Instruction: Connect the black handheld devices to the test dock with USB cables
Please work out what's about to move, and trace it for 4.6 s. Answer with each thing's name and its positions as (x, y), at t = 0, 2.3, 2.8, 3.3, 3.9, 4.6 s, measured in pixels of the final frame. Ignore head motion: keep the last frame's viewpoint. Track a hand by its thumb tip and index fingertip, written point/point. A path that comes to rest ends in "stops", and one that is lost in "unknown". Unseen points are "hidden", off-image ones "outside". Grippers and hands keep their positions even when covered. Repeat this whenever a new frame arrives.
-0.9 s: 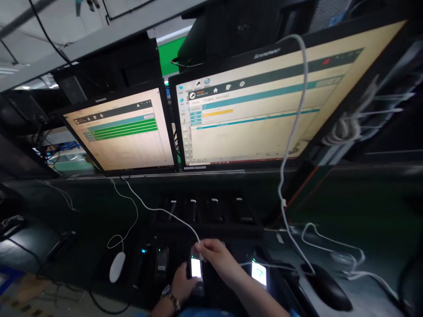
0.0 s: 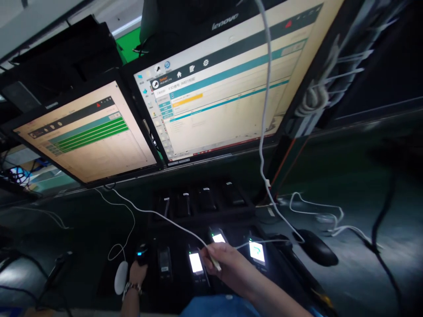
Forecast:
white USB cable: (162, 216) hidden hidden (168, 210) (163, 193) (155, 195)
black barcode scanner with blue light: (141, 256) (156, 202) (155, 201) (135, 227) (139, 236) (144, 246)
black handheld device: (166, 207) (166, 207) (166, 207) (166, 207) (164, 208) (164, 236)
left hand: (144, 261)/(145, 261) (158, 208)/(158, 208) (159, 207)/(157, 208) (140, 234)/(138, 235) (157, 217)/(153, 210) (156, 226)/(169, 222)

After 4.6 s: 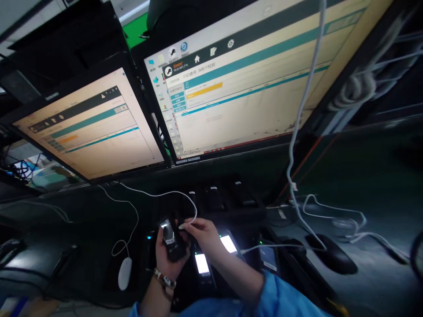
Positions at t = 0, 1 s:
black handheld device: (172, 239) (178, 230)
left hand: (163, 227)/(176, 223) (163, 219)/(177, 213)
right hand: (183, 224)/(184, 223) (187, 228)/(186, 232)

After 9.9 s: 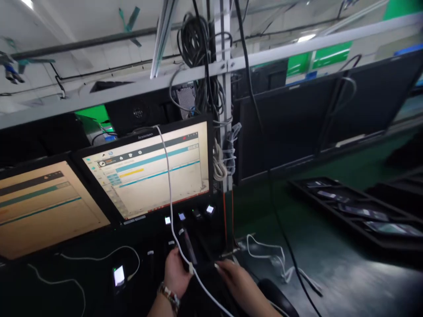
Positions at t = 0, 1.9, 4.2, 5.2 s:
white USB cable: (109, 255) (109, 255) (103, 268) (113, 257)
black barcode scanner with blue light: hidden outside hidden (136, 264)
black handheld device: (187, 247) (189, 249) (189, 238) (189, 238)
long white USB cable: (172, 220) (184, 211) (188, 217) (188, 217)
left hand: (181, 246)/(186, 243) (190, 239)/(188, 232) unknown
right hand: (218, 268)/(212, 269) (198, 239)/(193, 240) (145, 248)/(147, 245) (150, 231)/(150, 229)

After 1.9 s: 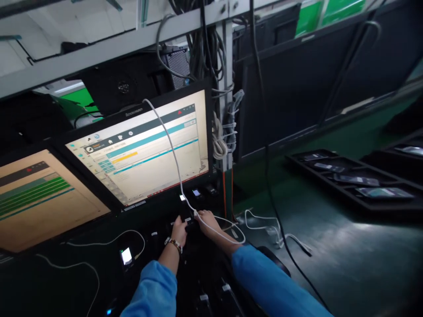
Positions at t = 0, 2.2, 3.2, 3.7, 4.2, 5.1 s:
white USB cable: (116, 239) (108, 253) (115, 243) (106, 256) (119, 239) (121, 232)
black barcode scanner with blue light: (110, 311) hidden (139, 247) hidden hidden (142, 237)
black handheld device: (190, 228) (189, 218) stops
right hand: (198, 218)/(194, 219) (148, 231)/(149, 228) (150, 216)/(150, 213) (156, 243)/(150, 239) (159, 247)/(160, 242) (159, 245)/(159, 241)

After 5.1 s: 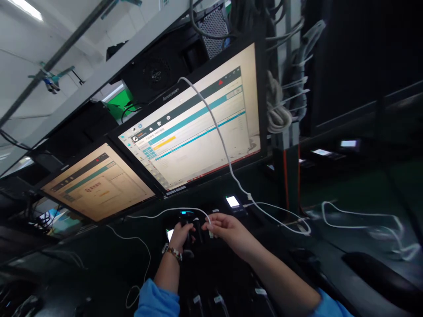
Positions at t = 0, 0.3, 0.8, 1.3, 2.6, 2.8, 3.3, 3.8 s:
white USB cable: (169, 210) (172, 211) (173, 211) (168, 213) (168, 217) stops
black barcode scanner with blue light: (186, 219) (187, 219) (176, 231) hidden (153, 297) stops
black handheld device: (198, 232) (198, 232) (198, 232) (198, 232) (184, 253) (185, 251) (187, 257) (194, 255)
left hand: (193, 223)/(192, 225) (194, 223)/(193, 225) (182, 238)/(181, 240) unknown
right hand: (206, 225)/(204, 223) (206, 228)/(204, 226) (207, 225)/(206, 223) (199, 227)/(201, 226) (189, 238)/(197, 243) (189, 239)/(198, 245) (191, 247)/(201, 251) (200, 244)/(211, 247)

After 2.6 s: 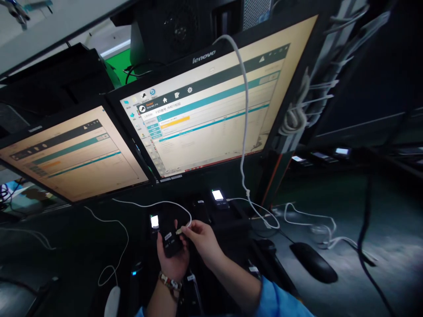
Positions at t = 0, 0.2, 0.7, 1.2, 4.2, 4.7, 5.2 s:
white USB cable: (159, 203) (160, 203) (158, 205) (159, 205) (149, 203) stops
black handheld device: (170, 239) (170, 237) (173, 243) (180, 241) (174, 214) stops
black barcode scanner: (268, 254) (268, 254) (268, 254) (268, 254) (274, 246) (270, 231) (240, 213)
left hand: (162, 231)/(175, 222) (167, 234)/(176, 223) (172, 240)/(177, 224) (183, 239)/(182, 224) (198, 227)/(195, 220) unknown
right hand: (181, 226)/(187, 231) (182, 227)/(188, 233) (183, 234)/(190, 238) (189, 231)/(198, 235) (275, 253)/(273, 258) (272, 245)/(273, 236) (239, 228)/(234, 213)

